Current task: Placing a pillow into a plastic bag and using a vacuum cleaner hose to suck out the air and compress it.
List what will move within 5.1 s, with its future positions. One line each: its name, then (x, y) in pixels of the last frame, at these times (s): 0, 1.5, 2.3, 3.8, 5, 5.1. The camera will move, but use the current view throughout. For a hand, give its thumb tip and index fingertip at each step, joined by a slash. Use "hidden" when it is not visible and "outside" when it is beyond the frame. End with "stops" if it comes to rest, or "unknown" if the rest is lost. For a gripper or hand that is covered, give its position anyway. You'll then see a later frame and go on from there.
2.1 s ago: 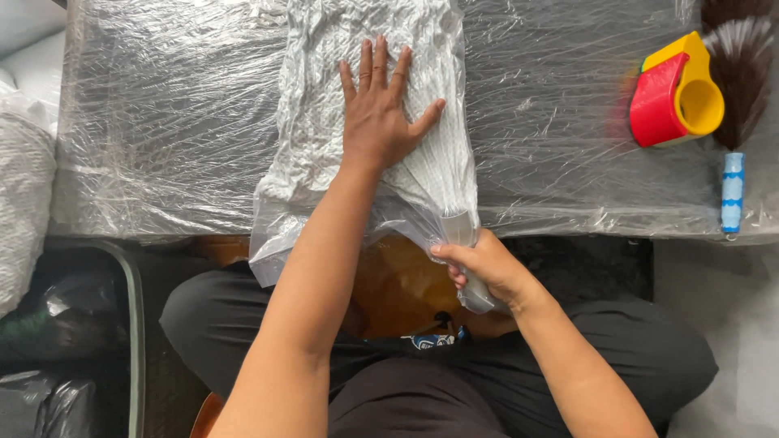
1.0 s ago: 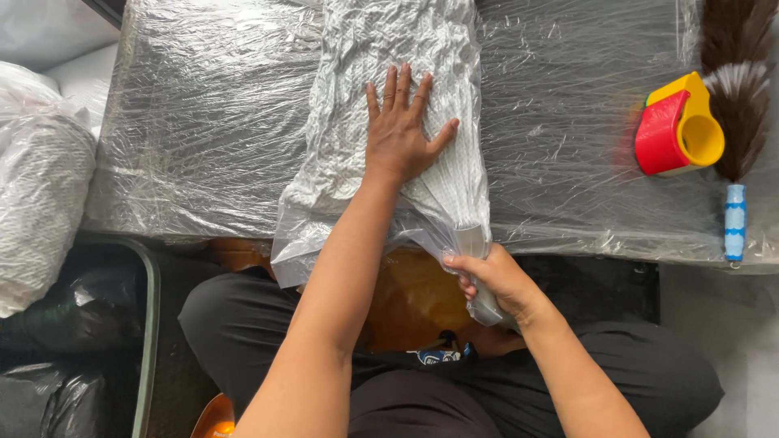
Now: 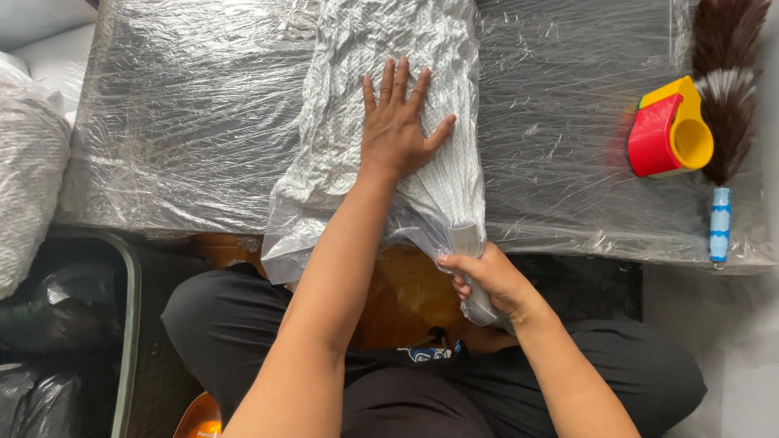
left hand: (453, 118)/(424, 70) (360, 107)/(318, 74) stops

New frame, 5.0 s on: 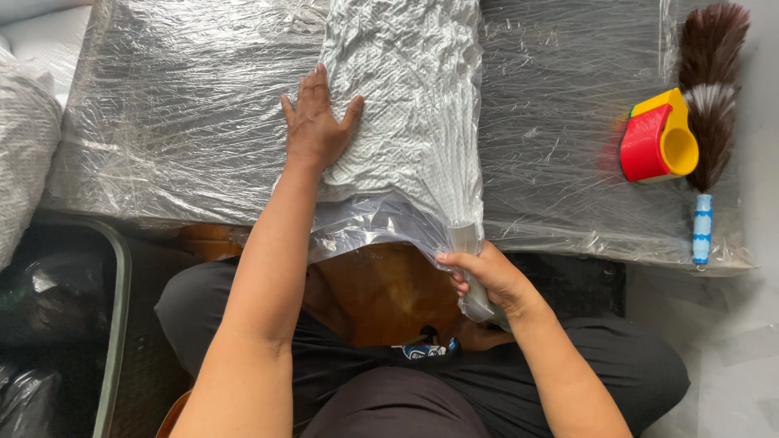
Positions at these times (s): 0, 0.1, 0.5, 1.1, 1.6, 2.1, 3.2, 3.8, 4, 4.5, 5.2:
white pillow in clear plastic bag: (398, 109) (398, 110) (399, 111) (399, 119) (398, 111) (396, 103) (395, 91) (400, 96) (408, 93) (412, 91) (406, 95)
vacuum hose with gray nozzle: (475, 297) (475, 297) (476, 297) (478, 294) (474, 297) (478, 304) (471, 300) (477, 303) (485, 319) (425, 311) (405, 298)
left hand: (361, 99)/(319, 67) (361, 99)/(318, 67) (362, 99)/(319, 68) (357, 124)/(354, 105) (491, 301)/(479, 293) (470, 277)/(478, 292) (507, 329)/(495, 317) (505, 337)/(497, 321) (509, 360)/(498, 334) (448, 325)/(441, 315) (420, 295)/(416, 293)
right hand: (443, 260)/(447, 261) (444, 259)/(447, 261) (443, 259)/(448, 262) (446, 256)/(456, 262) (446, 253)/(455, 259) (448, 241)/(455, 254) (450, 238)/(464, 252) (457, 219)/(462, 229) (477, 193)/(496, 212) (482, 220)/(488, 220) (508, 210)/(518, 218)

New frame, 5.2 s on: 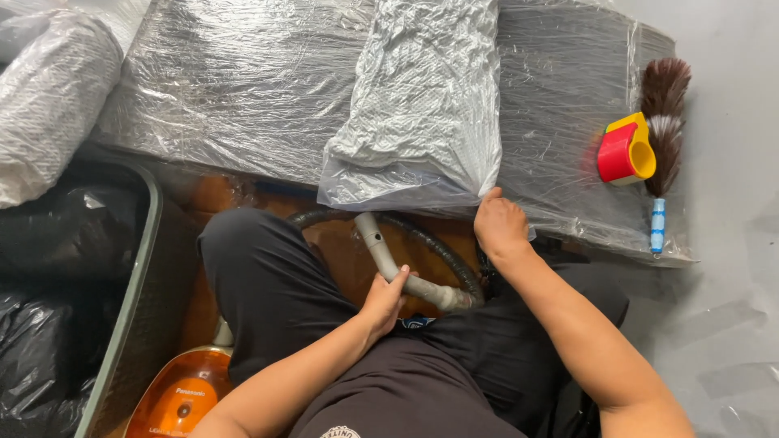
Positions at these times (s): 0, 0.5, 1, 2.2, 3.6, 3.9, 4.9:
white pillow in clear plastic bag: (422, 91) (425, 89) (421, 101) (318, 137) (436, 87) (437, 87) (525, 76)
vacuum hose with gray nozzle: (392, 270) (442, 222) hidden hidden hidden (531, 254) (531, 254)
left hand: (409, 263)/(401, 268) (424, 209)/(434, 214) (434, 210)/(452, 206) outside (357, 109)/(330, 115) (394, 103)/(352, 111) (552, 34)/(517, 6)
right hand: (492, 196)/(497, 208) (490, 198)/(495, 215) (487, 200)/(493, 218) (464, 203)/(475, 192) (496, 206)/(504, 209) (492, 209)/(496, 215) (437, 200)/(441, 197)

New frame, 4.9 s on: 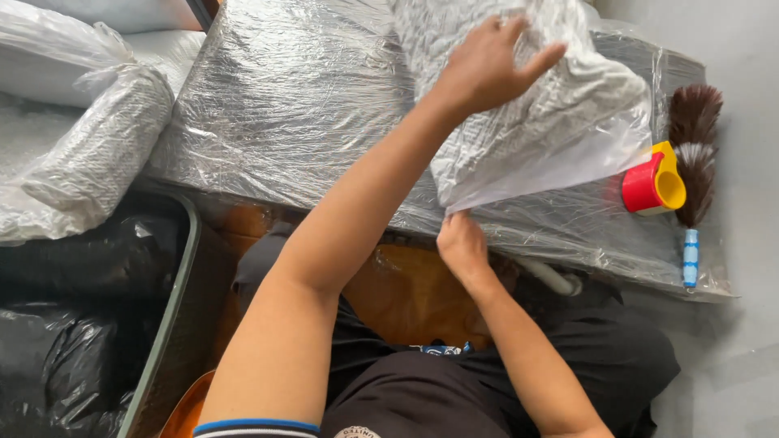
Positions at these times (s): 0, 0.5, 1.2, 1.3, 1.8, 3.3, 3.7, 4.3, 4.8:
white pillow in clear plastic bag: (529, 97) (494, 115) (470, 96) (481, 107) (435, 118) (442, 101) (438, 107) (437, 118) (434, 106)
left hand: (548, 59)/(516, 32) (477, 158)/(435, 115) (463, 49)/(440, 26) (493, 42)/(470, 5) (483, 176)/(464, 124) (482, 216)/(478, 216) (495, 220)/(491, 221) (483, 219)/(491, 224) (461, 215)/(467, 229)
right hand: (450, 220)/(455, 216) (440, 239)/(444, 255) (457, 189)/(479, 204) (475, 167)/(483, 194) (489, 218)/(483, 239) (485, 219)/(494, 228) (485, 238)/(510, 210) (476, 267)/(481, 248) (497, 278)/(500, 264)

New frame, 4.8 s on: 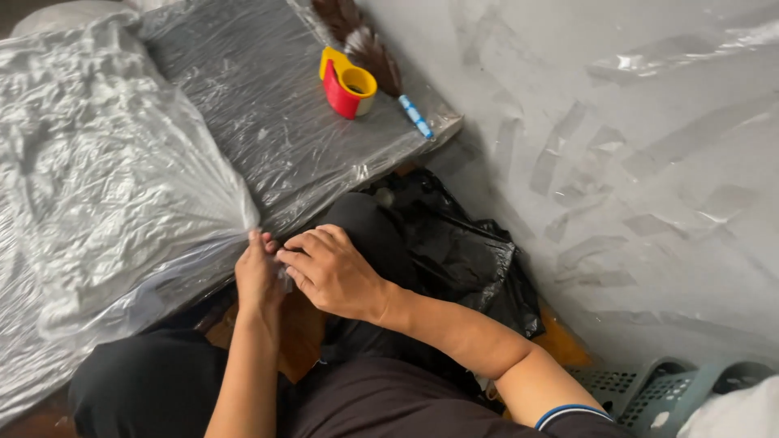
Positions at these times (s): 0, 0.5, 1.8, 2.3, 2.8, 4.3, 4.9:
white pillow in clear plastic bag: (110, 176) (148, 194) (173, 192) (181, 185) (137, 195) (137, 220) (133, 226)
left hand: (248, 233)/(267, 237) (236, 240)/(250, 252) (240, 238)/(254, 250) (247, 234)/(261, 246) (257, 220)/(282, 225) (276, 222)/(283, 224) (269, 222)/(276, 225)
right hand: (286, 269)/(280, 255) (409, 206)/(405, 195) outside unknown

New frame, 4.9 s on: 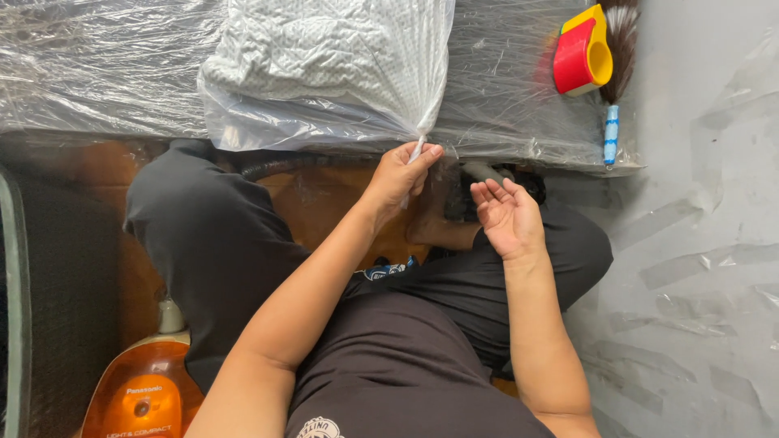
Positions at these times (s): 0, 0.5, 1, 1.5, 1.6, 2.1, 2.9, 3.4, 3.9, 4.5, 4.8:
strip of clear tape: (450, 174) (447, 177) (438, 163) (431, 160) (430, 163) (435, 160) (418, 169) (393, 173) (379, 179) (385, 177) hidden
left hand: (440, 150)/(437, 155) (427, 146)/(437, 154) (417, 152)/(424, 158) (413, 145)/(424, 166) (414, 146)/(422, 167) (414, 148)/(418, 167) (401, 162)/(407, 177) (402, 165)/(414, 191) (397, 166)/(403, 179) (401, 168)/(404, 178) (404, 173)/(405, 178)
right hand: (513, 177)/(492, 182) (457, 166)/(452, 161) (447, 155)/(446, 161) (433, 155)/(435, 159) (432, 155)/(435, 160) (446, 157)/(442, 155) (420, 168)/(415, 164) (382, 164)/(375, 161) (370, 165)/(356, 162) (377, 191)/(390, 172) (376, 191)/(366, 186)

